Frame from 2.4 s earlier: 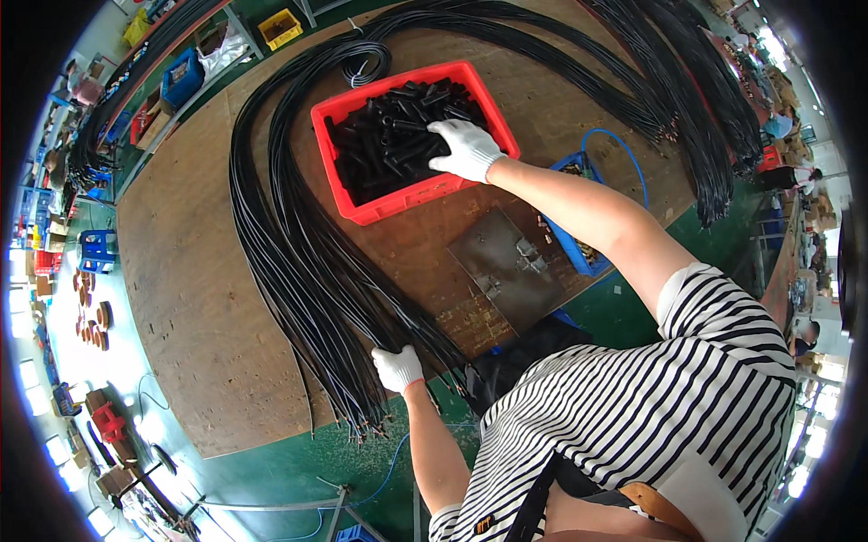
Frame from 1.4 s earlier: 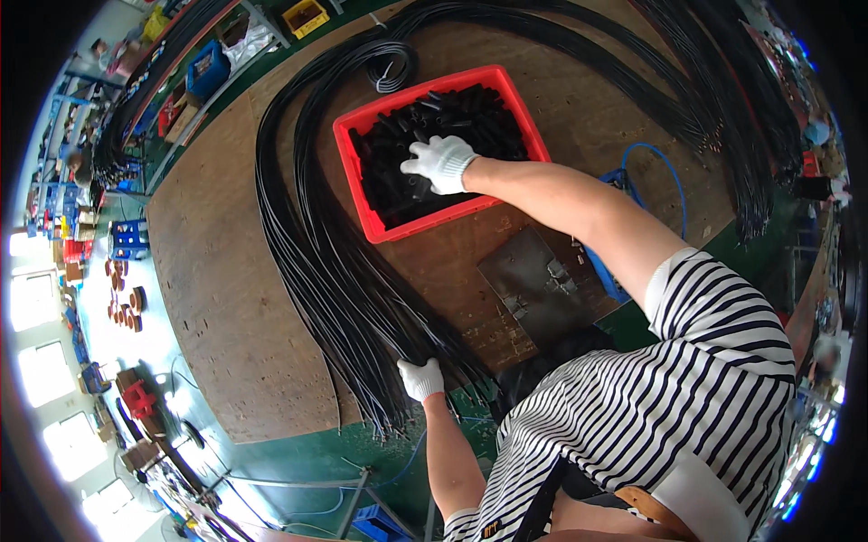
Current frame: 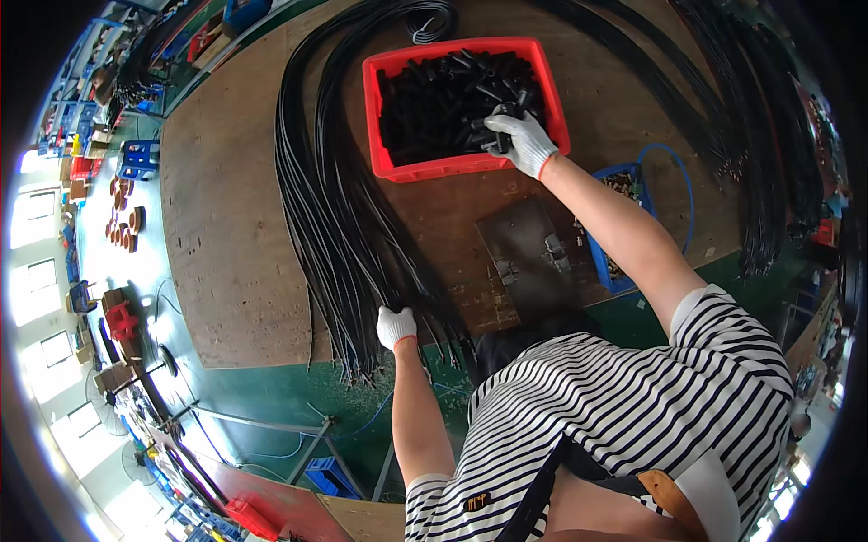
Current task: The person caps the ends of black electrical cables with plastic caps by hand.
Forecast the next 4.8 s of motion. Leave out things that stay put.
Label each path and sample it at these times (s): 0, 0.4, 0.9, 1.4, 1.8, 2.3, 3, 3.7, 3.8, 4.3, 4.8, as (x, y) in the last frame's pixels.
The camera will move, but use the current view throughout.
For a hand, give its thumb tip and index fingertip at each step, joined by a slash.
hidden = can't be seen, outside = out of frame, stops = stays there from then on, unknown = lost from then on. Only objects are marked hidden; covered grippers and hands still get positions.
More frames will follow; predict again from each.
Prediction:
bundle of black cables: (359, 217) (355, 221) (371, 226) (372, 231) (374, 240) (376, 247) (380, 245) (378, 250) (379, 254) (360, 245) (370, 249)
handful of black plastic caps: (496, 134) (496, 148) (445, 259) (449, 254) (455, 264) (500, 299) (503, 313) (443, 281) (433, 277) (420, 273) (433, 289)
left hand: (403, 312)/(392, 315) (392, 318)/(392, 316) (429, 289)/(431, 279) (440, 280)/(436, 270) (427, 293)/(430, 287) (423, 288)/(425, 284) (429, 278)/(430, 275) (425, 290)/(428, 286) (417, 296)/(421, 293) (399, 293)/(411, 301) (404, 288)/(414, 293)
right hand: (487, 122)/(493, 114) (494, 128)/(493, 126) (443, 279)/(438, 274) (437, 271)/(433, 249) (443, 270)/(445, 254) (499, 320)/(489, 301) (507, 345)/(497, 325) (438, 297)/(433, 286) (427, 289)/(422, 279) (437, 285)/(431, 268) (427, 303)/(422, 282)

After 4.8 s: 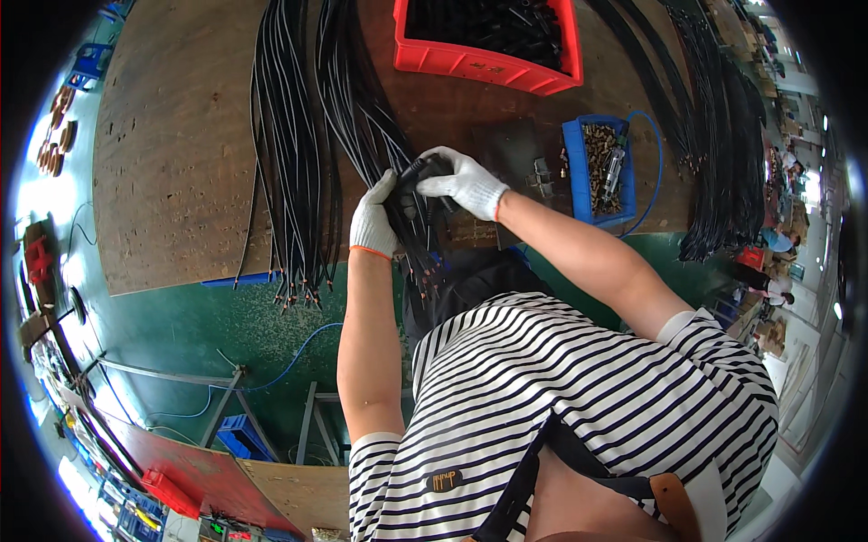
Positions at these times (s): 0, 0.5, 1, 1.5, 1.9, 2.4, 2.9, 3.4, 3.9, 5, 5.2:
handful of black plastic caps: (427, 176) (427, 162) (479, 217) (503, 244) (489, 232) (437, 196) (430, 163) (440, 171) (431, 195) (521, 254) (524, 256)
left hand: (388, 173)/(400, 180) (388, 183)/(398, 183) (400, 191)/(401, 187) (409, 181)/(412, 180) (413, 180)/(415, 180) (398, 184)/(400, 184) (387, 183)/(394, 187) (394, 182)/(398, 182) (394, 191)/(395, 187) (410, 175)/(409, 174) (414, 174)/(412, 173)
right hand: (419, 189)/(414, 168) (414, 179)/(415, 161) (473, 239)/(468, 220) (501, 265)/(490, 241) (484, 256)/(473, 235) (422, 204)/(419, 193) (411, 157)/(405, 153) (419, 165)/(417, 160) (419, 217)/(409, 204) (518, 276)/(505, 254) (522, 279)/(509, 258)

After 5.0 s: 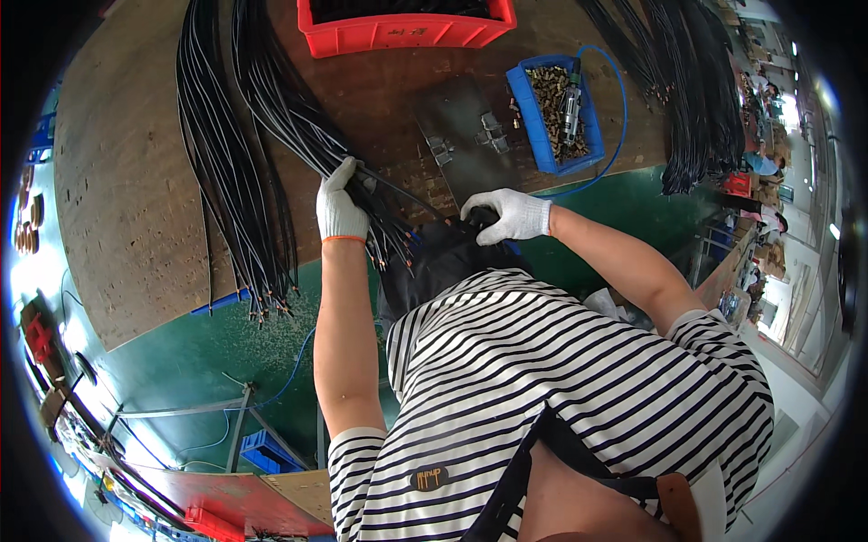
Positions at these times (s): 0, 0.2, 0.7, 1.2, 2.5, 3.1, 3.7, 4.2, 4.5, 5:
bundle of black cables: (290, 115) (290, 112) (290, 112) (294, 121) (298, 130) (290, 118) (288, 106) (292, 131) stops
handful of black plastic caps: (481, 218) (484, 219) (465, 217) (374, 161) (407, 182) (481, 218) (458, 216) (344, 137) (358, 147) (374, 149)
left hand: (348, 160)/(346, 159) (352, 158)/(349, 158) (358, 160)/(354, 160) (340, 174)/(345, 171) (338, 181)/(341, 175) (348, 162)/(347, 159) (357, 159)/(357, 156) (326, 183)/(330, 183) (329, 176)/(337, 176) (324, 178)/(330, 179)
right hand: (482, 242)/(466, 221) (487, 244)/(470, 224) (466, 247)/(452, 227) (364, 190)/(362, 177) (395, 203)/(388, 189) (472, 242)/(466, 223) (448, 239)/(443, 221) (333, 156)/(338, 144) (337, 129)/(335, 129) (355, 164)/(355, 146)

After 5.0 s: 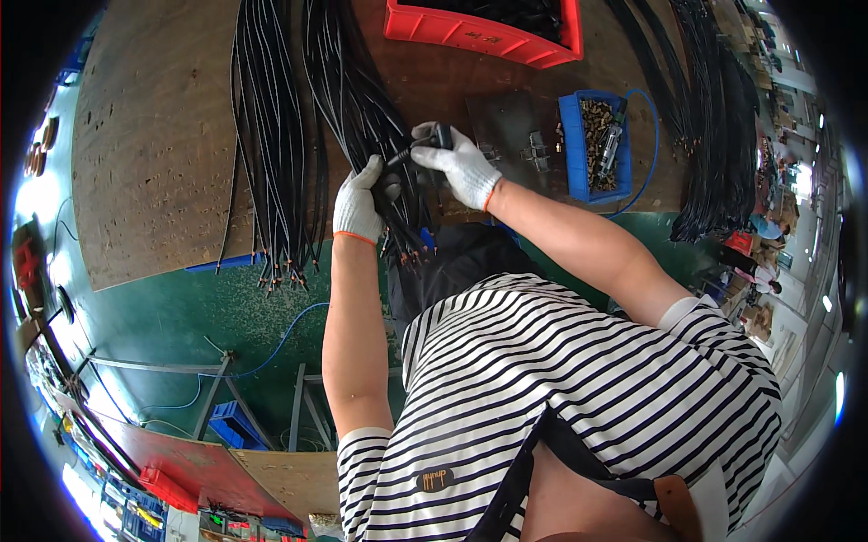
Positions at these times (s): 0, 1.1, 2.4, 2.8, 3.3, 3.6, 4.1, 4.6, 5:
handful of black plastic caps: (434, 141) (489, 209) (402, 98) (424, 163) (461, 206) (484, 219) (501, 230) (506, 228) (494, 219)
left hand: (375, 157)/(381, 160) (392, 156)/(395, 156) (370, 161)/(379, 168) (385, 165)/(390, 165) (393, 173)/(393, 167) (401, 164)/(402, 162) (402, 160)/(405, 156) (415, 152)/(413, 150) (416, 150)/(414, 149)
right hand: (414, 151)/(415, 134) (477, 230)/(475, 211) (375, 111)/(381, 108) (407, 181)/(405, 173) (453, 227)/(446, 209) (474, 240)/(465, 218) (497, 248)/(487, 226) (494, 242)/(488, 229) (481, 230)/(477, 220)

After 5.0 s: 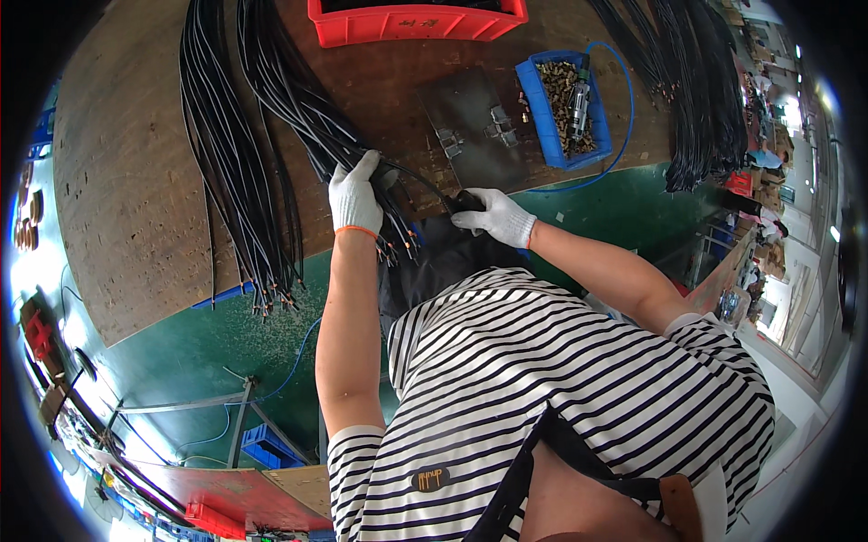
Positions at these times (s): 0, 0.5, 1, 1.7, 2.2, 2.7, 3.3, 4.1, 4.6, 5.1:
bundle of black cables: (298, 108) (308, 113) (307, 124) (308, 115) (301, 108) (302, 104) (301, 100) (304, 127) (306, 119) (298, 105)
handful of black plastic caps: (467, 205) (372, 144) (393, 155) (423, 172) (461, 204) (488, 218) (475, 215) hidden hidden (460, 203)
left hand: (371, 153)/(369, 152) (343, 166)/(356, 170) (346, 173)/(355, 177) (350, 173)/(362, 168) (373, 162)/(372, 161) (372, 152)/(372, 154) (376, 148)/(374, 151) (331, 186)/(342, 189) (359, 167)/(363, 166) (361, 153)/(366, 155)
right hand: (454, 220)/(450, 209) (352, 160)/(352, 156) (370, 192)/(362, 170) (412, 178)/(407, 179) (456, 220)/(453, 198) (487, 234)/(482, 214) (470, 235)/(467, 221) (330, 136)/(332, 128) (408, 160)/(409, 152) (459, 222)/(441, 200)

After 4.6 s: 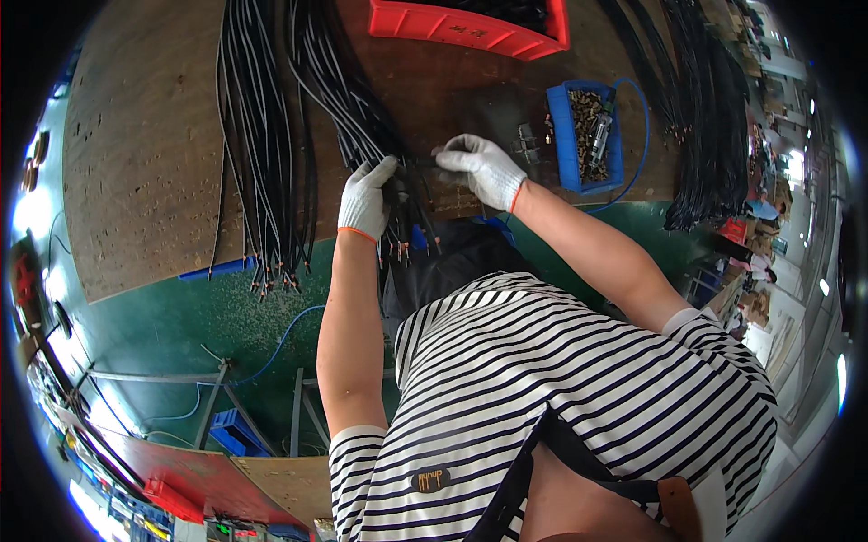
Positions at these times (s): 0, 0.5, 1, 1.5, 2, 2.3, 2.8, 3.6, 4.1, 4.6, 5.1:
bundle of black cables: (345, 102) (340, 86) (343, 82) (336, 89) (338, 82) (331, 97) (340, 81) (333, 65) (329, 65) (329, 68) (341, 88)
handful of black plastic caps: hidden hidden hidden hidden hidden hidden hidden outside outside outside (441, 135)
left hand: (390, 158)/(393, 158) (393, 145)/(398, 148) (397, 143)/(399, 147) (369, 161)/(381, 166) (331, 179)/(345, 189) (345, 176)/(359, 184) (378, 158)/(389, 175) (363, 167)/(372, 179) (355, 169)/(367, 178) (350, 174)/(362, 174) (380, 164)/(383, 166)
right hand: (440, 159)/(441, 152) (477, 228)/(461, 205) (482, 235)/(468, 209) (380, 153)/(383, 131) (441, 20)/(449, 4) (477, 18)/outside (475, 7)/outside (430, 3)/outside outside outside (433, 156)/(424, 143)

